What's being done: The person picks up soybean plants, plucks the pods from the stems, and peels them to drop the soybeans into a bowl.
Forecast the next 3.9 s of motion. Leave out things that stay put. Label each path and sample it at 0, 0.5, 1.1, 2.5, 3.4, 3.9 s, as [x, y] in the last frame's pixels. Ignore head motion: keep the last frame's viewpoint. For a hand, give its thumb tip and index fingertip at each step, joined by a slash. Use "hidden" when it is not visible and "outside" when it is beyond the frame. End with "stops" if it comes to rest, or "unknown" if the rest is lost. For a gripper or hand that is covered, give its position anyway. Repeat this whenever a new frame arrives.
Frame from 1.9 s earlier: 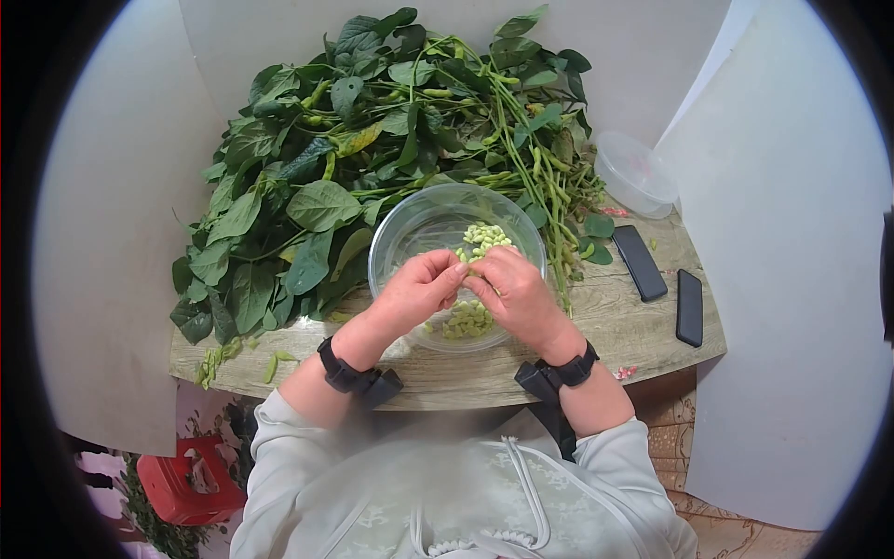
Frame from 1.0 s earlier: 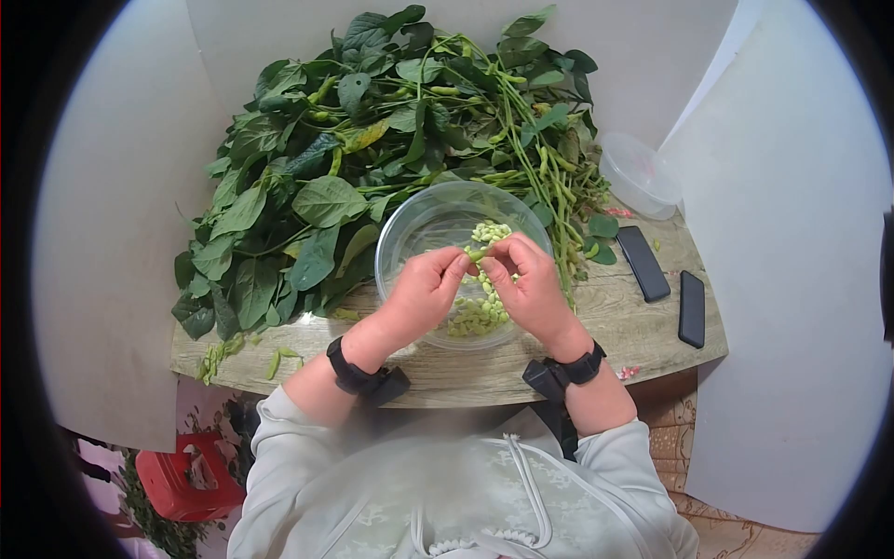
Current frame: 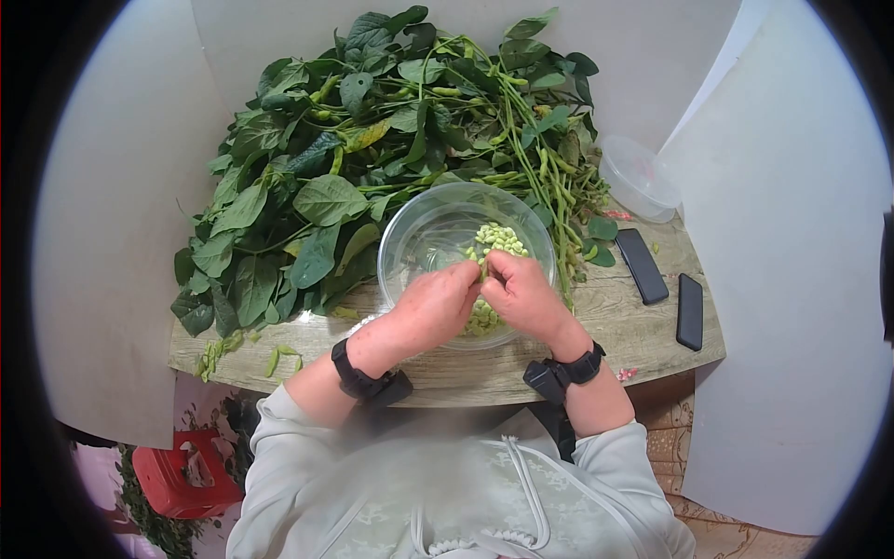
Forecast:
left hand: [472, 289]/[470, 283] [472, 289]/[469, 285] [473, 285]/[469, 284] [481, 280]/[477, 262] [475, 266]/[480, 264] [469, 264]/[475, 255]

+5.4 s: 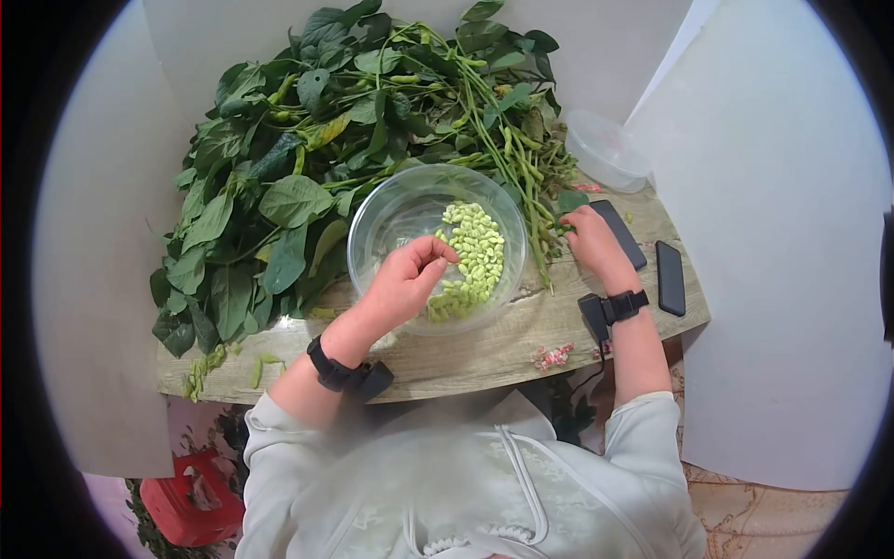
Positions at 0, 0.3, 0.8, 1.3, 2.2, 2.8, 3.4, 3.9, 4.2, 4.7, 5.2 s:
green soybean pod: [566, 229] [566, 228] [584, 199] [452, 232] [454, 244] [454, 248] [454, 253] [453, 254] [456, 258] [455, 263] [452, 269]
left hand: [444, 263]/[451, 266] [441, 266]/[451, 260] [444, 255]/[448, 265] [460, 234]/[459, 246] [444, 247]/[440, 243] [448, 250]/[439, 245] [450, 251]/[447, 251] [450, 255]/[446, 251] [451, 259]/[446, 258] [451, 264]/[446, 274] [449, 261]/[443, 274]
right hand: [570, 231]/[566, 220] [571, 227]/[573, 223] [572, 199]/[576, 200] [459, 240]/[449, 224] [460, 256]/[460, 238] [464, 258]/[460, 243] [471, 263]/[464, 255] [469, 268]/[465, 261] [468, 267]/[471, 265] [468, 273]/[473, 270] [466, 279]/[469, 275]

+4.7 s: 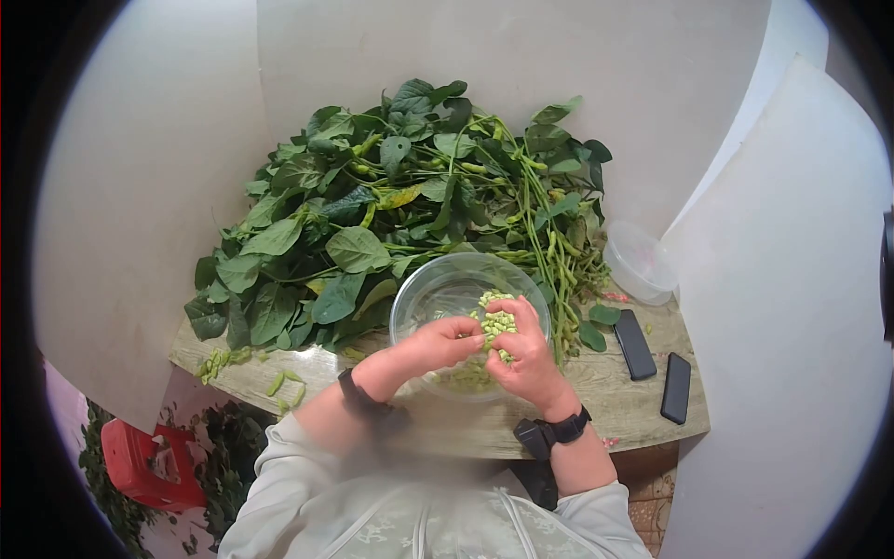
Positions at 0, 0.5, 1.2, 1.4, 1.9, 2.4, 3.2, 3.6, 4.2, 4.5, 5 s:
left hand: [481, 342]/[475, 349] [481, 339]/[473, 348] [480, 340]/[485, 328] [481, 346]/[486, 333] [483, 338]/[481, 343] [477, 327]/[470, 336] [478, 329]/[473, 334] [475, 323]/[471, 328] [476, 332]/[484, 332] [478, 331]/[477, 333] [473, 333]/[468, 338]
right hand: [495, 352]/[500, 350] [492, 356]/[495, 353] [502, 340]/[507, 341] [499, 343]/[502, 343] [493, 346]/[496, 344] [483, 339]/[491, 321] [484, 339]/[491, 331] [489, 338]/[493, 329] [479, 338]/[495, 338] [484, 341]/[493, 341] [483, 348]/[488, 347]

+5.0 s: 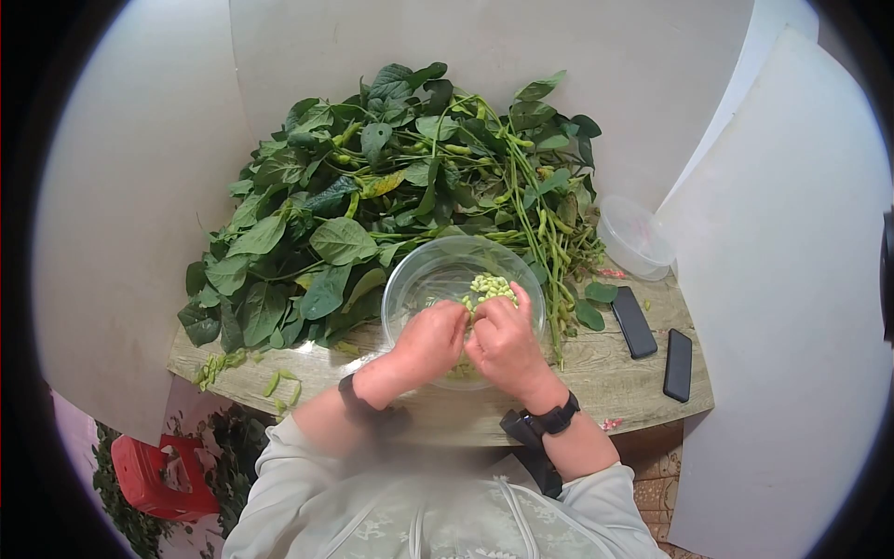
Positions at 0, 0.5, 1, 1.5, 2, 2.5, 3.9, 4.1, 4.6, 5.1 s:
green soybean pod: [468, 324] [466, 323] [467, 318] [470, 307] [465, 307] [469, 313] [459, 303] stops
left hand: [464, 319]/[459, 324] [459, 316]/[457, 320] [455, 298]/[461, 309] [457, 299]/[465, 302] [463, 305]/[465, 303] [470, 311]/[472, 308] [454, 294]/[455, 303] [464, 304]/[460, 318] stops
right hand: [475, 335]/[480, 333] [475, 338]/[480, 335] [483, 328]/[486, 329] [489, 318]/[481, 305] [600, 311]/[591, 319] [653, 378]/[651, 380] [467, 313]/[476, 309] [464, 323]/[473, 318] [463, 321]/[470, 327] [464, 311]/[468, 326]

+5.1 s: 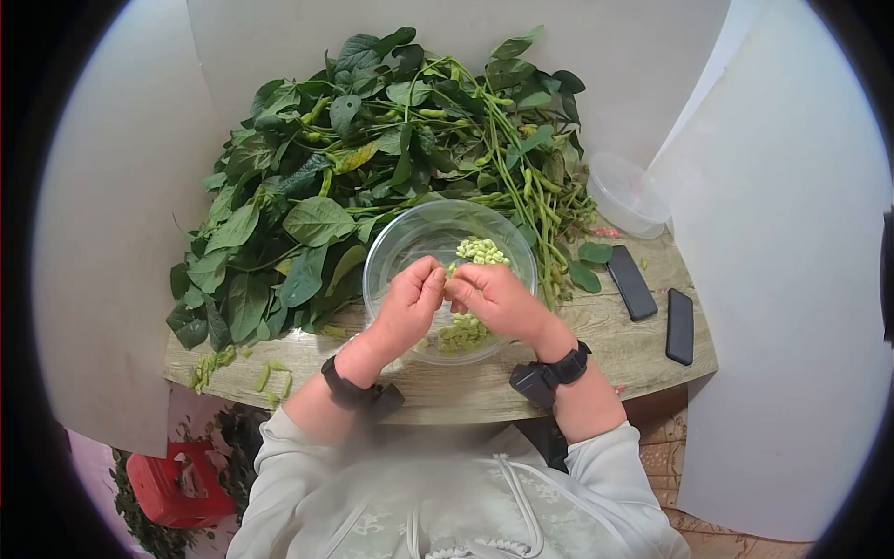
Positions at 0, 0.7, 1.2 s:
left hand: [443, 271]/[443, 289] [443, 269]/[449, 267] [451, 278]/[458, 275]
right hand: [448, 283]/[454, 299] [462, 265]/[455, 255] [455, 273]/[446, 266]

